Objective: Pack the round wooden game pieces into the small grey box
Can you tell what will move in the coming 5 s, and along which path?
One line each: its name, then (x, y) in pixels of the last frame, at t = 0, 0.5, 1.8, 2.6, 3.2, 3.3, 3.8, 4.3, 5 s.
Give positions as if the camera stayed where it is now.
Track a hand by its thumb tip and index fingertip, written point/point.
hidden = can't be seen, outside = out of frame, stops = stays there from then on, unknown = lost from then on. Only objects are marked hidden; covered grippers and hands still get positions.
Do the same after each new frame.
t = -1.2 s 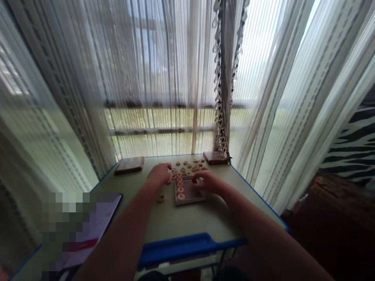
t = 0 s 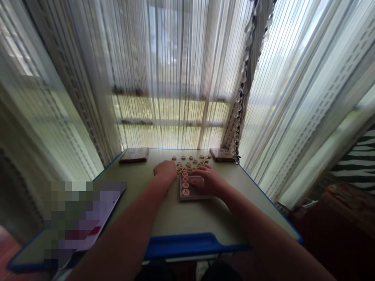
round wooden game piece: hidden hidden hidden (211, 171) (209, 166) (205, 166) (199, 169) (197, 183) (191, 183)
right hand: (194, 183)/(192, 177) (194, 181)/(192, 179) (193, 176)/(193, 174) (212, 178)/(213, 175) (211, 170)/(208, 169) (207, 169)/(204, 167) (200, 169)/(200, 172) (197, 186)/(201, 186) (193, 186)/(193, 184)

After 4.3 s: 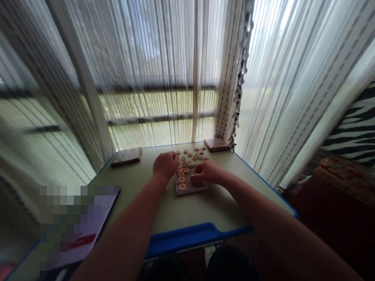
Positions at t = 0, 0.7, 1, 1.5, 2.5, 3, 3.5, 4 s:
right hand: (193, 179)/(197, 179) (189, 180)/(189, 178) (189, 178)/(189, 177) (189, 177)/(189, 177) (190, 172)/(187, 169) (192, 172)/(189, 172) (191, 173)/(185, 173) (191, 173)/(185, 173)

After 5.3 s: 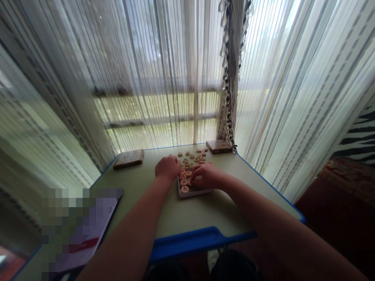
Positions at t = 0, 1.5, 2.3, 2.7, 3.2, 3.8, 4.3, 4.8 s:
round wooden game piece: hidden hidden (180, 151) (194, 157) (195, 175) stops
right hand: (192, 184)/(192, 184) (204, 155)/(200, 153) (181, 154)/(179, 152) (194, 154)/(196, 154) (193, 177)/(195, 175) (205, 164)/(200, 161) (207, 163)/(202, 159) (197, 180)/(194, 177)

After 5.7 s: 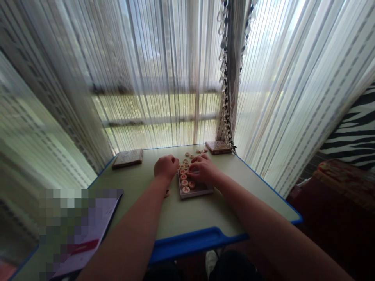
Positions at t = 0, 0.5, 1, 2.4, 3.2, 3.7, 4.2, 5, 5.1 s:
round wooden game piece: hidden hidden (210, 165) (209, 164) (204, 158) (196, 176) (194, 177) stops
right hand: (188, 174)/(190, 171) (189, 174)/(190, 169) (215, 159)/(214, 159) (208, 164)/(207, 162) (204, 162)/(203, 160) (196, 180)/(195, 175) (195, 180)/(195, 177) (198, 175)/(197, 173) (198, 176)/(197, 174)

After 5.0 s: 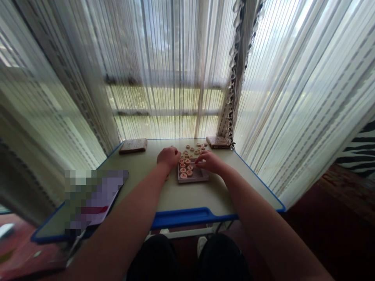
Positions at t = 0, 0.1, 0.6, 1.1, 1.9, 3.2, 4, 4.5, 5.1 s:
round wooden game piece: hidden hidden hidden hidden (206, 160) (190, 167) (210, 162) (195, 166) (196, 168)
right hand: (196, 165)/(195, 163) (196, 165)/(195, 164) (193, 167)/(192, 165) (192, 167)/(191, 166) (205, 161)/(204, 160) (189, 169)/(188, 167) (210, 165)/(207, 162) (196, 169)/(194, 168) (196, 171)/(193, 165)

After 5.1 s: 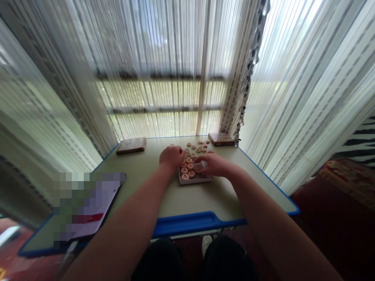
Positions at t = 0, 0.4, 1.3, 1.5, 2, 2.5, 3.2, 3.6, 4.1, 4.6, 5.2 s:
round wooden game piece: (198, 167) (197, 167) (193, 173) (192, 172) (193, 172) (192, 175) stops
round wooden game piece: hidden hidden hidden hidden hidden hidden hidden (209, 150) (210, 155) (200, 163) (201, 171)
right hand: (199, 171)/(195, 165) (199, 170)/(196, 164) (194, 175)/(195, 170) (193, 175)/(195, 171) (193, 174)/(196, 170) (204, 151)/(201, 150) (209, 152)/(207, 142) (208, 149)/(209, 148) (211, 155)/(212, 152) (204, 168)/(195, 161) (203, 175)/(200, 173)

